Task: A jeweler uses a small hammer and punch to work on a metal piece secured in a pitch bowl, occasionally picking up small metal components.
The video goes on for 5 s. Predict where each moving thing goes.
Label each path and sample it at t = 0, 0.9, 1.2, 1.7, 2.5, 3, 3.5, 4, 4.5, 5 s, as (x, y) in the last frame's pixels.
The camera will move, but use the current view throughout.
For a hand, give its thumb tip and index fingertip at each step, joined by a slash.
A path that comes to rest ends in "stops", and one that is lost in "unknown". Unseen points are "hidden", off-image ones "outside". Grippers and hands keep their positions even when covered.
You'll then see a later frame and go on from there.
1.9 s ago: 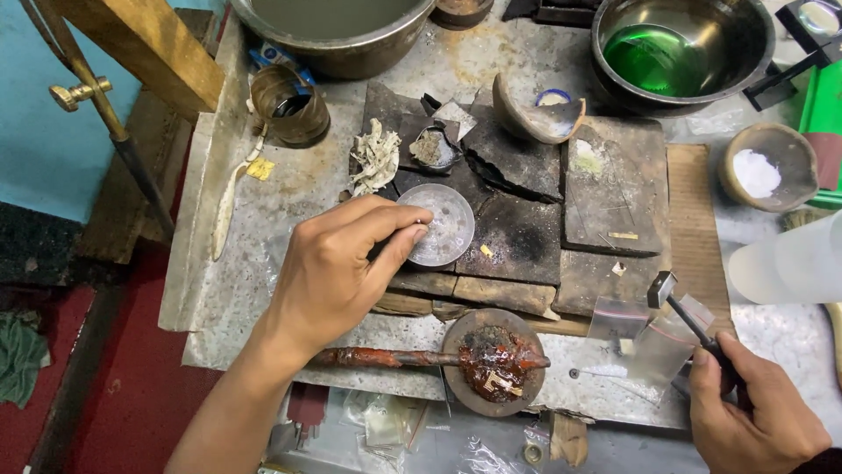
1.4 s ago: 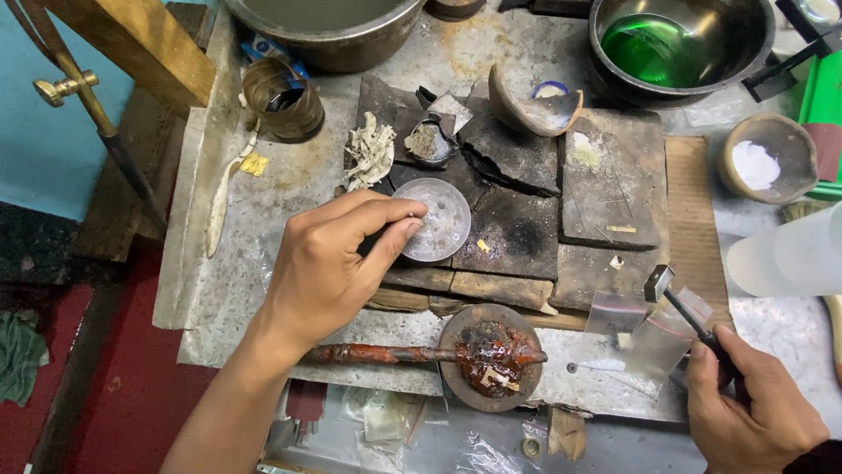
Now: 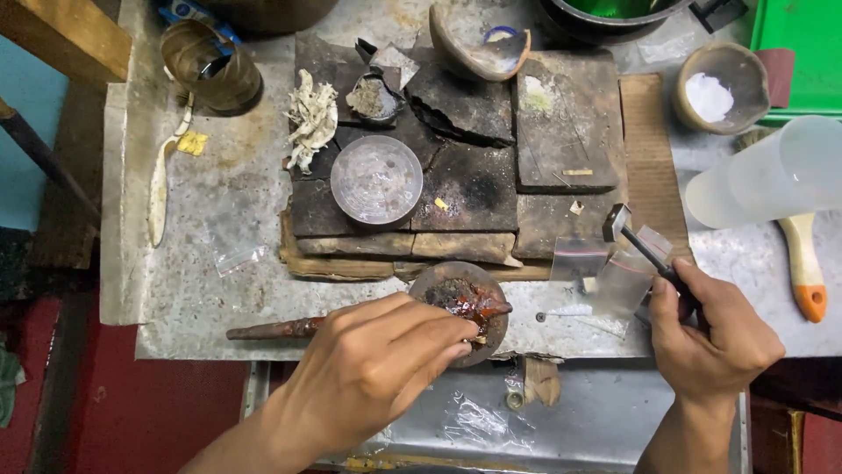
small hammer with black handle: (660, 266) (659, 266) (658, 266) (661, 268) (562, 354) (564, 351) (561, 350) (562, 356) (568, 361) (572, 360)
right hand: (667, 271)/(680, 265) (669, 274)/(679, 265) (670, 274)/(679, 266) (667, 274)/(682, 265) (592, 361)/(598, 338) (592, 357)/(599, 337) (589, 351)/(598, 337) (592, 367)/(600, 345) (597, 368)/(608, 350) (603, 364)/(611, 347)

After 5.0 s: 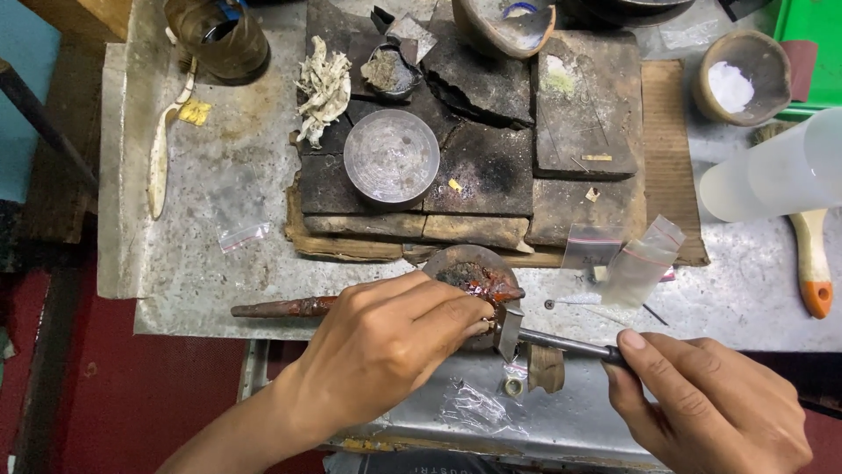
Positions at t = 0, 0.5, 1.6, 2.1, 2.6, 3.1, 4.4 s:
small hammer with black handle: (584, 348) (572, 343) (581, 342) (698, 278) (675, 268) stops
thin metal punch: (485, 319) hidden (485, 321) (381, 234) (375, 161) (389, 159) (392, 180)
left hand: (482, 317)/(476, 312) (479, 315)/(473, 314) (481, 324)/(479, 314) (392, 241)/(396, 220) (375, 175)/(378, 150) (389, 171)/(392, 148) (395, 191)/(398, 171)
right hand: (615, 352)/(625, 335) (597, 351)/(611, 333) (610, 350)/(620, 330) (698, 280)/(715, 271) (678, 281)/(695, 264) (678, 281)/(697, 264) (678, 270)/(697, 263)

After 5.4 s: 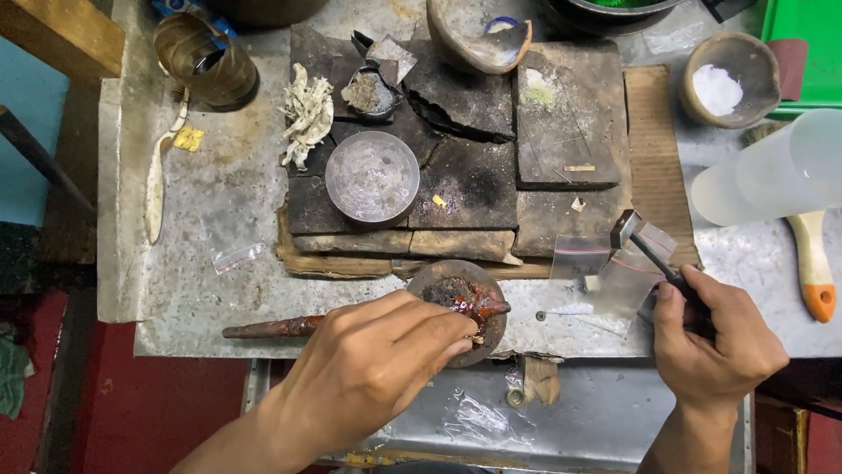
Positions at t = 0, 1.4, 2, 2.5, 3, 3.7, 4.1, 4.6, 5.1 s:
thin metal punch: (468, 338) (460, 326) (341, 199) (367, 185) (368, 184) (368, 187) (357, 199) (362, 73) (353, 178)
left hand: (467, 341)/(469, 329) (460, 332)/(449, 321) (342, 204)/(346, 186) (371, 197)/(369, 173) (371, 194)/(372, 174) (372, 197)/(371, 177) (360, 208)/(356, 189) (366, 87)/(357, 65) (357, 192)/(356, 171)

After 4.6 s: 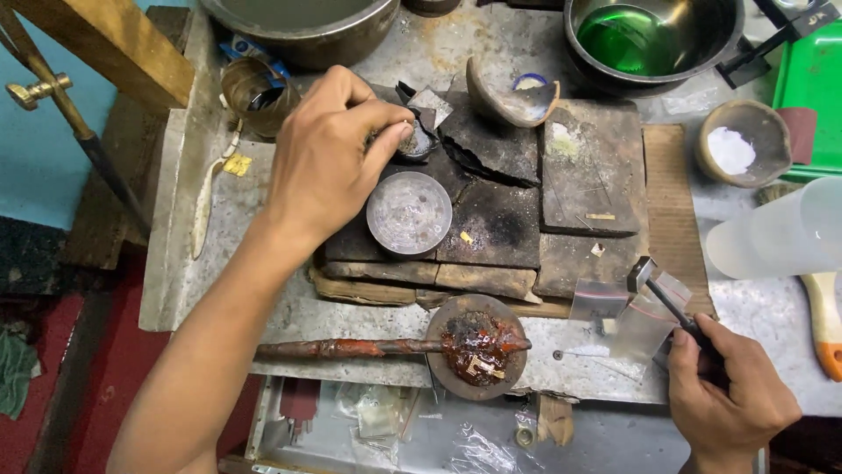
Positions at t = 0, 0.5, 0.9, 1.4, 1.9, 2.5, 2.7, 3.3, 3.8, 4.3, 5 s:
thin metal punch: (405, 121) (394, 216) (405, 224) (406, 222) (407, 223) (447, 318) (477, 370) (487, 368) stops
left hand: (408, 134)/(402, 114) (396, 228)/(398, 210) (406, 234)/(408, 213) (408, 230)/(412, 212) (410, 231)/(411, 212) (450, 324)/(453, 307) (476, 371)/(479, 360) (483, 370)/(489, 360) (485, 371)/(490, 360) stops

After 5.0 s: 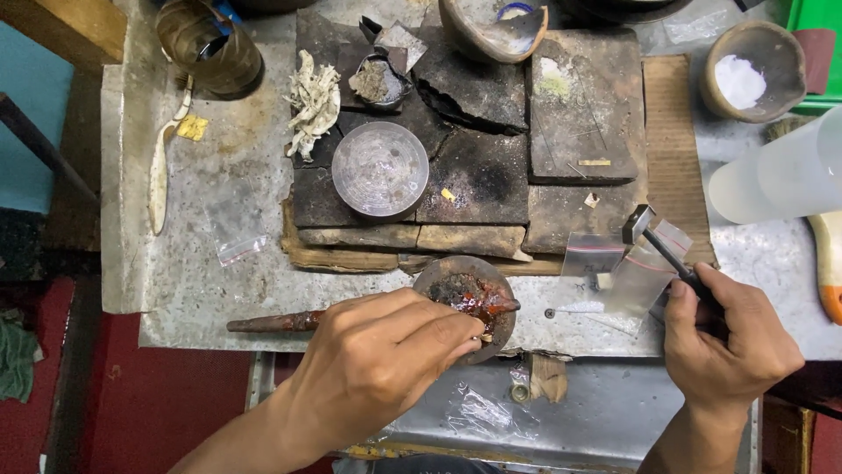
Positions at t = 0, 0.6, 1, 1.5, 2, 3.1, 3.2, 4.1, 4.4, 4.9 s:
small hammer with black handle: (680, 266) (691, 276) (613, 346) (585, 355) (572, 359) (586, 347) (630, 324) (683, 270) stops
thin metal punch: (475, 338) (474, 332) (477, 336) (477, 337) (476, 337) (479, 335) (475, 332) (373, 189) (367, 176) (375, 172)
left hand: (478, 336)/(476, 329) (470, 333)/(470, 325) (479, 337)/(475, 329) (474, 336)/(472, 330) (475, 336)/(471, 334) (479, 336)/(475, 327) (471, 338)/(474, 323) (374, 202)/(377, 176) (370, 188)/(373, 163) (374, 182)/(377, 159)
right hand: (686, 276)/(701, 270) (694, 284)/(709, 275) (634, 354)/(650, 335) (614, 364)/(627, 345) (606, 368)/(616, 349) (615, 362)/(626, 337) (652, 334)/(672, 321) (691, 277)/(706, 269) stops

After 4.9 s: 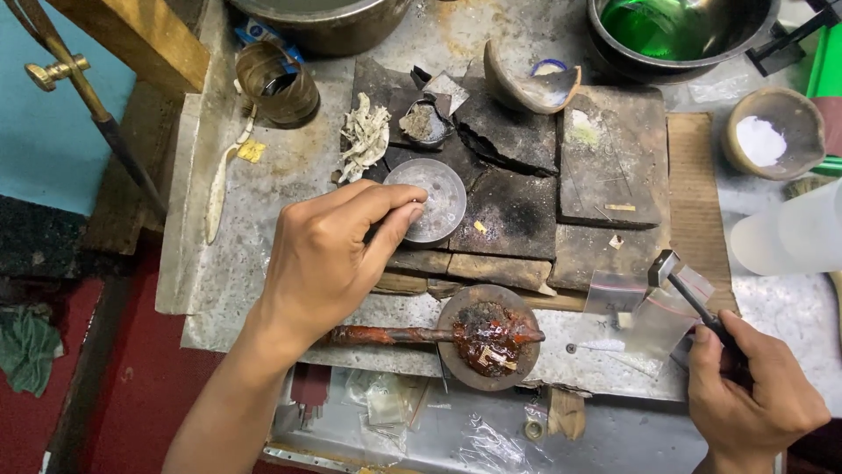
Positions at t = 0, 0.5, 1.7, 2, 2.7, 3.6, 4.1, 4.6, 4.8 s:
small hammer with black handle: (703, 313) (702, 314) (700, 314) (699, 314) (700, 313) (699, 324) (612, 398) (582, 393) (587, 399)
thin metal punch: (417, 203) (416, 203) (498, 363) (497, 363) (498, 363) (503, 367) (503, 367) hidden hidden
left hand: (415, 212)/(420, 192) (414, 214)/(419, 191) (495, 367)/(498, 353) (492, 366)/(498, 353) (498, 365)/(500, 354) (502, 361)/(502, 358) (502, 360)/(502, 355) (492, 355)/(492, 356) (498, 358)/(495, 357)
right hand: (710, 321)/(726, 314) (710, 320)/(726, 315) (708, 323)/(722, 318) (707, 323)/(722, 318) (705, 322)/(722, 316) (705, 331)/(721, 323) (633, 413)/(652, 384) (611, 399)/(620, 383) (612, 411)/(624, 393)

